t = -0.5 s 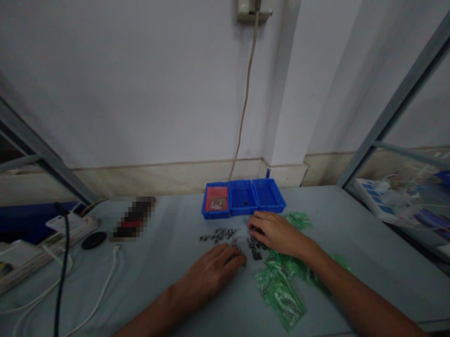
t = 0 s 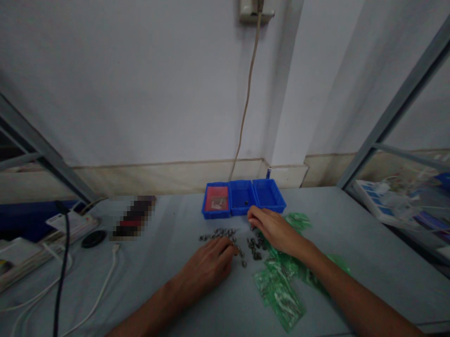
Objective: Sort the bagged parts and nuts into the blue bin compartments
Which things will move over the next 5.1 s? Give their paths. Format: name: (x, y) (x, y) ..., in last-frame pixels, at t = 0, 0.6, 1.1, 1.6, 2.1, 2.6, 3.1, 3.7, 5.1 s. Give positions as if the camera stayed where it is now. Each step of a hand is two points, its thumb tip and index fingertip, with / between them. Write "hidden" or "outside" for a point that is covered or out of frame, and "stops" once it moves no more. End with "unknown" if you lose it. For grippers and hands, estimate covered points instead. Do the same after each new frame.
left hand: (228, 257)/(237, 257) (224, 254)/(232, 253) (243, 269)/(251, 257) (242, 248)/(240, 246) (246, 249)/(256, 244) (252, 246)/(251, 242) (242, 242)/(246, 239) (245, 245)/(243, 244) (251, 253)/(257, 249)
right hand: (251, 221)/(250, 225) (250, 227)/(245, 227) (256, 224)/(255, 226) (255, 219)/(254, 219) (257, 210)/(253, 207) (257, 209)/(253, 209) (256, 209)/(252, 209) (254, 209)/(256, 208) (253, 209)/(253, 205)

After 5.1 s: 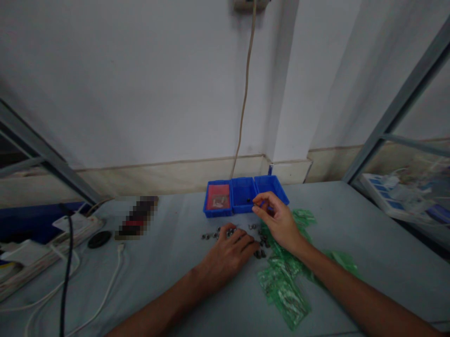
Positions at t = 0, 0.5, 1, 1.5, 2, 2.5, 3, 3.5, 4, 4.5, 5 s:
left hand: (254, 251)/(260, 247) (254, 253)/(255, 251) (252, 248)/(253, 250) (259, 260)/(259, 256) (257, 258)/(255, 252) (260, 263)/(265, 256) (262, 261)/(261, 262) (260, 258)/(258, 256) (255, 252)/(260, 248) (257, 258)/(267, 251) (255, 253)/(261, 249)

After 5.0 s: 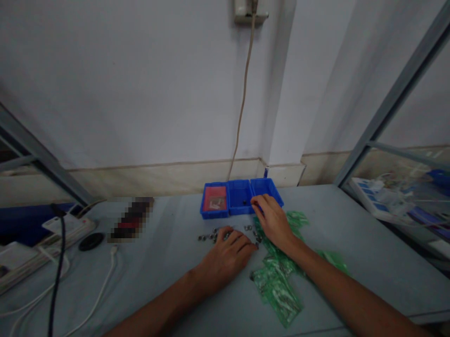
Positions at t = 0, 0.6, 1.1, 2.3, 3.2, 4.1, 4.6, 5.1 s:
small metal nut: hidden hidden hidden (249, 220) (261, 203) (260, 204) (256, 207) (259, 197)
bunch of metal nuts: (217, 234) hidden hidden hidden (226, 237) stops
left hand: (251, 253)/(256, 249) (247, 253)/(252, 250) (248, 252)/(247, 253) (252, 257)/(248, 250) (225, 249)/(215, 225) (234, 268)/(244, 262) (213, 250)/(212, 254) (212, 247)/(207, 235)
right hand: (255, 206)/(249, 204) (258, 242)/(256, 241) (261, 245)/(259, 246) (252, 226)/(250, 225) (260, 206)/(262, 205) (259, 206)/(259, 202) (255, 208)/(257, 206) (260, 196)/(259, 196)

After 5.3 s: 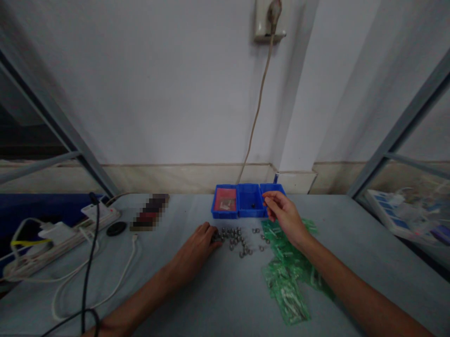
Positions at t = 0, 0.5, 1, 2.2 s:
small metal nut: (264, 198) (258, 208) (263, 208) (266, 205)
left hand: (220, 241)/(219, 237) (229, 242)/(230, 235) (226, 239)/(224, 237) (218, 232)/(220, 234)
right hand: (265, 198)/(264, 197) (261, 211)/(255, 209) (263, 207)/(261, 208) (268, 205)/(266, 203)

